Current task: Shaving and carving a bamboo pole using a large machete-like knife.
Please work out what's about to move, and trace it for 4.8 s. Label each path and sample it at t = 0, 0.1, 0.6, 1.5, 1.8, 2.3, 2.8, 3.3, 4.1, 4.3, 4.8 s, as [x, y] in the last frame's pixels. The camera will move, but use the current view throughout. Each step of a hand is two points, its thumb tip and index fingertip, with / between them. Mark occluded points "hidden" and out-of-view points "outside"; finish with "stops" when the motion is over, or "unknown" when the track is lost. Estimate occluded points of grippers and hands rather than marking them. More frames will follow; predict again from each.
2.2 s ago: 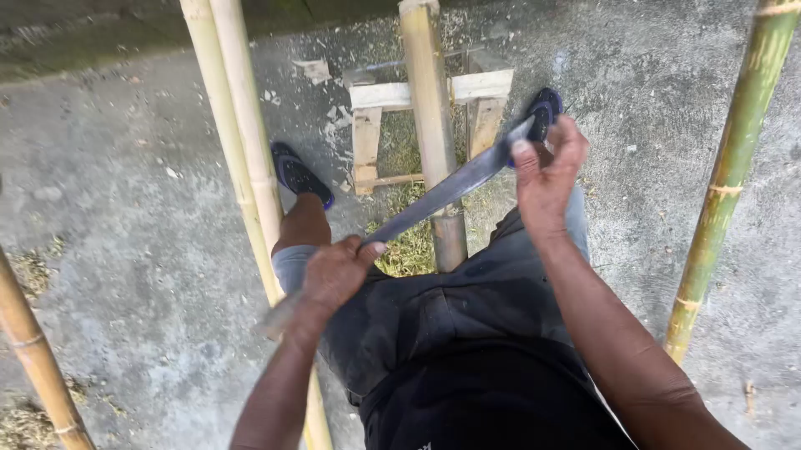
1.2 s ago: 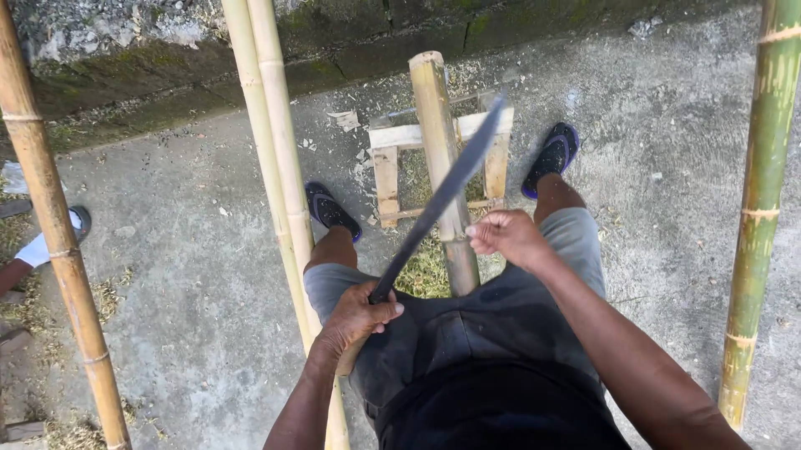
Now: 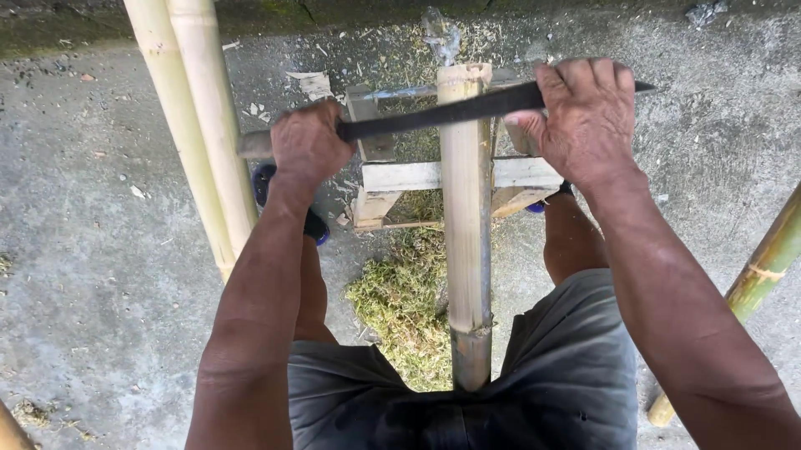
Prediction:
machete with wooden handle: [444, 115] [445, 139] [445, 128] [424, 95] [419, 92] [427, 111] [433, 108] [423, 89] [436, 90] [443, 114] [441, 88]
left hand: [344, 139]/[338, 130] [346, 150]/[338, 142] [346, 141]/[338, 131] [331, 109]/[321, 111] [335, 113]/[323, 115] [332, 112]/[323, 119] [338, 110]/[324, 118] [345, 95]/[326, 98] [351, 113]/[328, 116] [348, 120]/[335, 123] [349, 103]/[334, 109]
right hand: [505, 129]/[543, 77] [508, 142]/[547, 95] [512, 136]/[553, 90] [518, 95]/[550, 31] [521, 102]/[535, 51] [522, 114]/[537, 64] [524, 106]/[544, 48] [528, 95]/[535, 56] [518, 108]/[551, 51] [521, 111]/[561, 57] [526, 87]/[566, 27]

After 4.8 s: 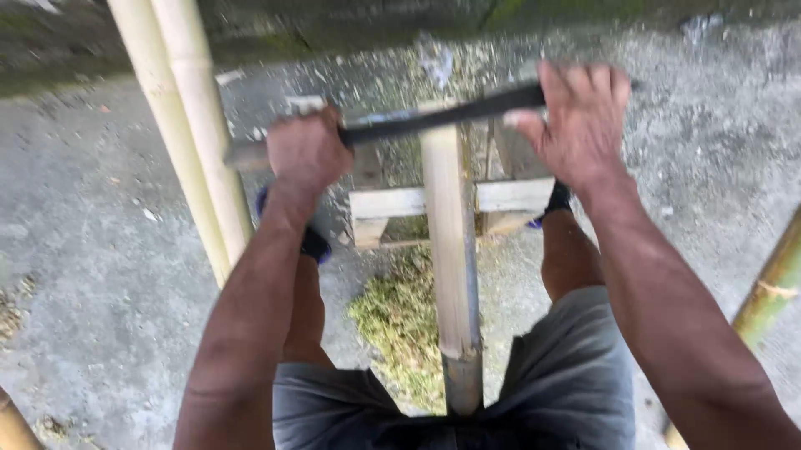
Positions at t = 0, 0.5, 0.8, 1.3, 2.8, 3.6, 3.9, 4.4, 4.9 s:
machete with wooden handle: [432, 120] [432, 131] [437, 139] [417, 126] [437, 143] [397, 121] [332, 189] [416, 213] [430, 169]
left hand: [347, 134]/[333, 140] [349, 133]/[340, 125] [358, 143]/[336, 135] [346, 140]/[331, 143] [356, 143]/[339, 141] [356, 158]/[345, 143] [360, 269]/[363, 281] [382, 298]/[373, 291] [358, 192]/[351, 183]
right hand: [510, 120]/[549, 62] [513, 132]/[546, 83] [514, 141]/[550, 87] [509, 127]/[538, 71] [520, 146]/[555, 95] [491, 87]/[536, 11] [426, 214]/[434, 159] [472, 283]/[469, 274] [522, 163]/[540, 110]

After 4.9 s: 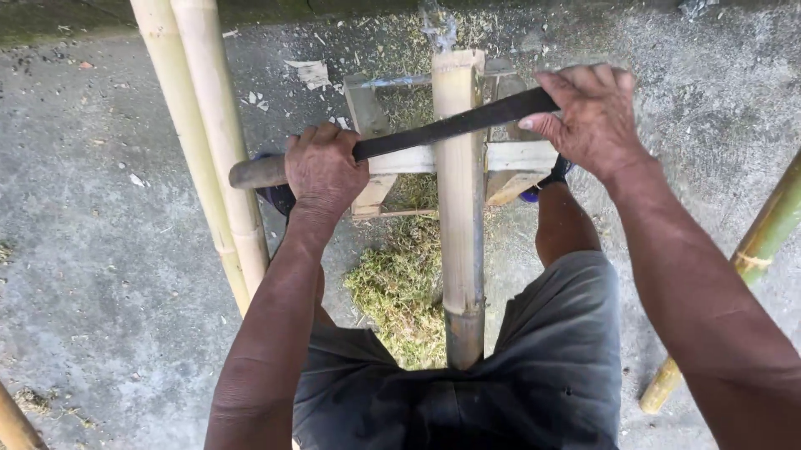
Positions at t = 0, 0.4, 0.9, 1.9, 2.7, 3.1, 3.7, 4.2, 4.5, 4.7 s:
machete with wooden handle: [436, 131] [440, 124] [417, 76] [433, 301] [440, 289] [442, 276] [441, 299] [427, 303] [415, 291] [412, 303]
left hand: [363, 152]/[357, 143] [362, 151]/[354, 134] [356, 109]/[353, 88] [407, 324]/[379, 319] [423, 307]/[392, 309] [421, 295]/[391, 292] [417, 309]/[391, 305] [404, 312]/[379, 306] [388, 311]/[362, 310] [388, 321]/[363, 318]
right hand: [526, 126]/[544, 78] [525, 127]/[549, 73] [526, 51]/[552, 45] [517, 292]/[532, 273] [521, 286]/[543, 266] [516, 271]/[544, 252] [513, 304]/[533, 278] [496, 307]/[523, 285] [478, 283]/[503, 266] [475, 302]/[500, 280]

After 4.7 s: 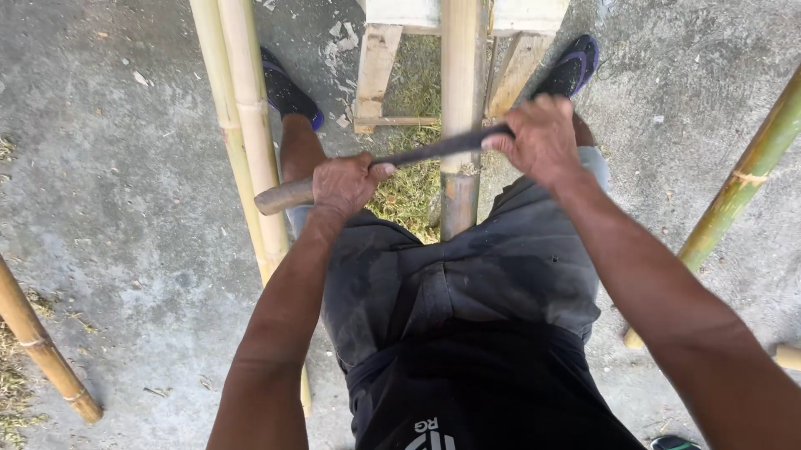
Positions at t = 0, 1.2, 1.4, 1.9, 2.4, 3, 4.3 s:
machete with wooden handle: [419, 154] [438, 141] [431, 169] [429, 153] [428, 139] [418, 154] [420, 162]
left hand: [394, 170]/[369, 174] [413, 165]/[383, 169] [416, 177]/[390, 176] [412, 165]/[384, 167] [404, 158]/[380, 158] [398, 168]/[375, 172] [406, 162]/[378, 166]
right hand: [482, 146]/[507, 134] [606, 167]/[627, 158] [606, 157]/[621, 148] [500, 148]/[515, 112] [492, 141]/[511, 122] [479, 154]/[499, 142] [497, 162]/[508, 138]

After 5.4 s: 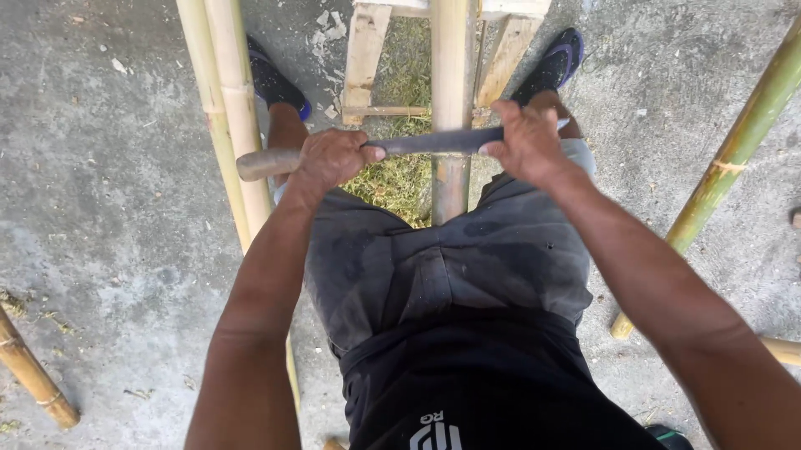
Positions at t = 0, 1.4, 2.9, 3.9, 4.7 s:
machete with wooden handle: [407, 145] [386, 149] [320, 135] [341, 149] [331, 132]
partly shaved bamboo pole: [452, 77] [452, 77] [452, 77] [449, 60] [450, 39]
left hand: [383, 153]/[362, 152] [358, 156]/[342, 159] [328, 179]/[321, 196] [344, 183]/[337, 199] [339, 170]/[330, 182]
right hand: [482, 147]/[493, 103] [464, 150]/[482, 77] outside [446, 105]/[485, 72] [451, 113]/[474, 93]

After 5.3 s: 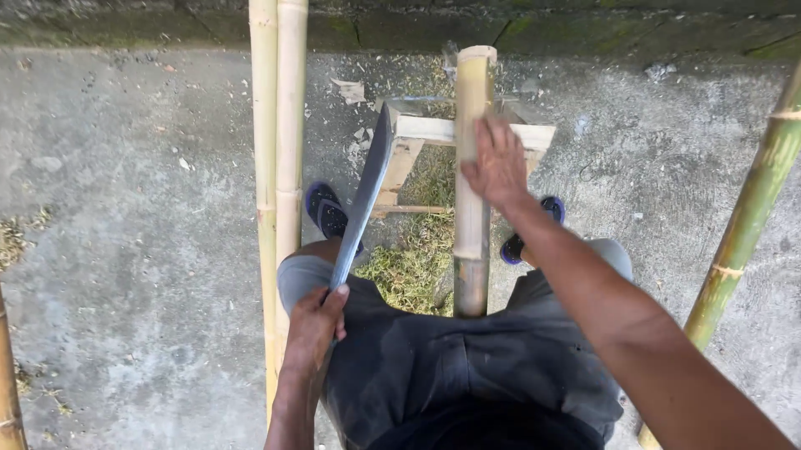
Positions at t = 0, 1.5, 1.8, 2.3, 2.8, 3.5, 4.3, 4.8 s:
machete with wooden handle: [348, 250] [367, 237] [365, 238] [365, 245] [363, 261] [390, 346] [410, 347] [433, 256]
left hand: [345, 287]/[347, 301] [359, 276]/[353, 303] [360, 282]/[361, 298] [360, 285]/[359, 303] [359, 294]/[351, 310] [374, 393]/[373, 409] [402, 368]/[394, 379] [386, 313]/[372, 278]
right hand: [461, 168]/[480, 117] [453, 221]/[473, 201] [459, 195]/[466, 192] [489, 133]/[487, 148] [650, 226]/[649, 231] [470, 278]/[505, 242] [475, 300]/[480, 251] [516, 218]/[522, 207]

